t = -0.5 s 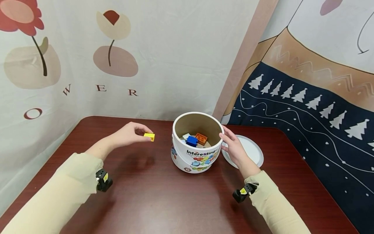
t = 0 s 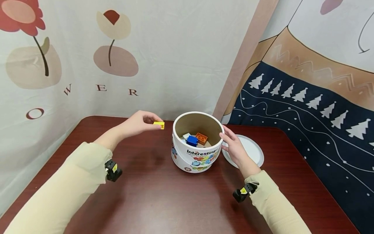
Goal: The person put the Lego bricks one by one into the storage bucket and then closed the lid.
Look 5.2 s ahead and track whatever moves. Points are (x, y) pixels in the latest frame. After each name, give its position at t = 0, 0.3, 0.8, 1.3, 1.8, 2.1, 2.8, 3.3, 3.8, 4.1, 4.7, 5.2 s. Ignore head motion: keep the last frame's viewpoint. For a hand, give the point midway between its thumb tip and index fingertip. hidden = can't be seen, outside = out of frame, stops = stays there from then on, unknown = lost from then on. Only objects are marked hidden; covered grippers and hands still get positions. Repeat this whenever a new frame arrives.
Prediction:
yellow Lego brick: (159, 125) (167, 120) (182, 118) (193, 121) (196, 126) (196, 127) hidden hidden hidden hidden hidden hidden
left hand: (156, 127) (165, 122) (179, 120) (190, 123) (193, 127) (193, 129) (190, 127) (204, 125) (239, 129) (243, 136) (228, 144) (224, 149)
right hand: (216, 130) (217, 130) (216, 129) (216, 130) (217, 130) (216, 130) (222, 129) (236, 132) (258, 135) (261, 140) (261, 148) (258, 151)

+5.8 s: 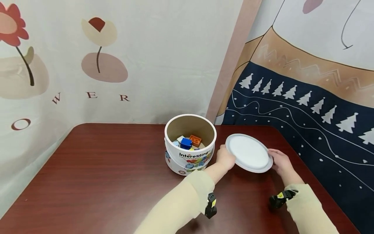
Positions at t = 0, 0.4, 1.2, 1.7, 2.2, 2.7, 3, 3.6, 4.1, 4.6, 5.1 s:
round white bucket lid: (249, 153) (252, 146) (242, 130) (214, 125) (196, 121) (192, 107) (190, 105) (189, 120) (189, 129) (188, 131) hidden
left hand: (225, 152) (230, 144) (214, 122) (185, 117) (166, 111) (163, 103) (162, 101) (161, 110) (160, 121) (161, 124) unknown
right hand: (263, 151) (264, 143) (258, 127) (235, 123) (221, 120) (214, 113) (215, 108) (211, 118) (210, 125) (209, 128) unknown

